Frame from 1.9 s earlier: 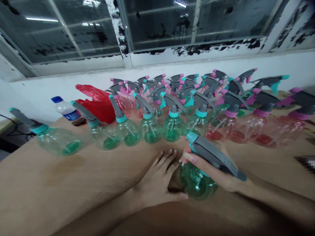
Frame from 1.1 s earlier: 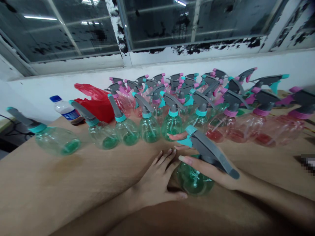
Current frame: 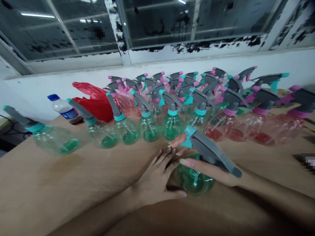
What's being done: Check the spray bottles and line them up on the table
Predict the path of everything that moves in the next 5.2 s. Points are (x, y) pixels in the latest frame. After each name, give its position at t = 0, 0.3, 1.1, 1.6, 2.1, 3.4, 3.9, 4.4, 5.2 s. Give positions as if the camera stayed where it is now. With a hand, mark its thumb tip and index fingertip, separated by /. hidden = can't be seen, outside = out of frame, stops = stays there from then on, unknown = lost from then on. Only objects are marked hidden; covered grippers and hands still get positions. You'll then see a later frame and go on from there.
right hand: (183, 163)/(178, 148) (187, 156)/(189, 160) (185, 164)/(175, 138) (185, 164)/(175, 143) (184, 164)/(174, 141) (183, 160)/(176, 143) (184, 162)/(175, 140) (185, 163)/(174, 139) (184, 158)/(177, 141)

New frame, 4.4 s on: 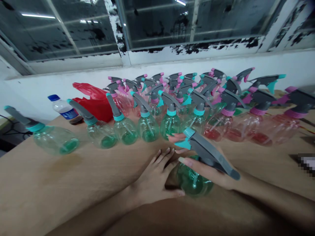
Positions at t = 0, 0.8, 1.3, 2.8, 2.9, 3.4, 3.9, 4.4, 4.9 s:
green spray bottle with grey and teal trigger: (196, 170) (196, 169) (196, 161) (58, 200) (55, 196) (65, 155) (71, 146) (76, 138) (75, 138)
green spray bottle with grey and teal trigger: (98, 130) (98, 130) (98, 130) (98, 130) (98, 130) (98, 136) (94, 154) (111, 166) (112, 165)
left hand: (185, 199)/(180, 159) (185, 199)/(180, 158) (185, 198)/(180, 157) (73, 205)/(64, 185) (68, 199)/(60, 183) (75, 157)/(58, 153) (79, 149)/(66, 142) (81, 141)/(75, 134) (82, 141)/(72, 130)
right hand: (183, 162)/(172, 139) (182, 158)/(175, 141) (183, 150)/(179, 139) (66, 211)/(75, 159) (65, 196)/(75, 155) (70, 124)/(91, 118) (68, 138)/(91, 137) (94, 155)/(111, 152) (89, 157)/(109, 155)

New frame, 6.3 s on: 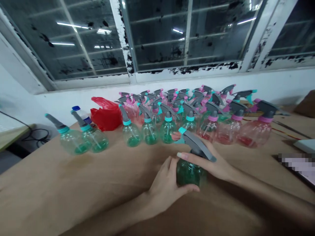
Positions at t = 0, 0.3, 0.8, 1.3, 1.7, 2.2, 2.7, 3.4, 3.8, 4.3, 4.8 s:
green spray bottle with grey and teal trigger: (190, 167) (189, 163) (187, 147) (190, 150) (189, 147) (188, 147) (189, 148) (190, 147) stops
left hand: (199, 188)/(184, 158) (199, 187)/(181, 154) (180, 184)/(175, 153) (180, 184)/(175, 155) (180, 184)/(176, 155) (180, 184)/(178, 157) (180, 184)/(178, 160) (181, 183)/(178, 160) (179, 181)/(177, 159) stops
right hand: (179, 157)/(174, 137) (176, 149)/(172, 141) (179, 140)/(173, 132) (183, 140)/(182, 140) (183, 141)/(177, 133) (182, 142)/(176, 130) (182, 143)/(176, 132) (185, 141)/(183, 140) (182, 139)/(179, 136) (183, 140)/(179, 132) (183, 142)/(179, 133)

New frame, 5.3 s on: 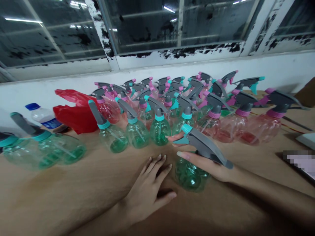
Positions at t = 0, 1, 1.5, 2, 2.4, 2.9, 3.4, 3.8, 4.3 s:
right hand: (180, 155)/(174, 142) (179, 155)/(173, 140) (182, 158)/(174, 142) (182, 150)/(180, 149) (181, 152)/(175, 142) (182, 150)/(175, 141) (182, 151)/(174, 141) (181, 150)/(175, 141) (183, 148)/(182, 148)

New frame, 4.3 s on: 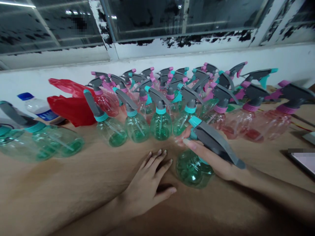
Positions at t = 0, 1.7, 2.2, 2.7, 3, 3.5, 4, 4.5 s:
green spray bottle with grey and teal trigger: (196, 161) hidden (196, 160) (197, 160) (200, 161) (204, 166) (189, 172) (116, 226)
left hand: (175, 190)/(172, 162) (175, 190)/(172, 162) (175, 189)/(172, 161) (175, 189)/(172, 161) (174, 188)/(172, 161) (173, 188)/(172, 158) (180, 196)/(170, 157) (153, 224)/(135, 180)

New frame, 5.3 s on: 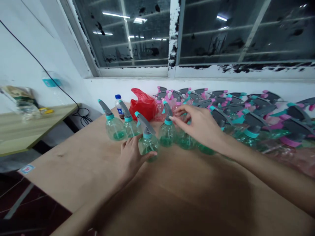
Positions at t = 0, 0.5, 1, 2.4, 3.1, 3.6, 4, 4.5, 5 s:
green spray bottle with grey and teal trigger: (148, 142) (147, 133) (148, 129) (149, 126) stops
green spray bottle with grey and teal trigger: (167, 128) (167, 129) (167, 129) (178, 148) (202, 170) (236, 189) (253, 190) (261, 192) hidden
left hand: (155, 151)/(144, 136) (151, 140)/(144, 128) (151, 137)/(144, 124) (135, 130)/(125, 123) (212, 197)/(199, 156) (265, 229)/(245, 175) outside/(255, 176) (239, 219)/(229, 167) (240, 217)/(226, 170)

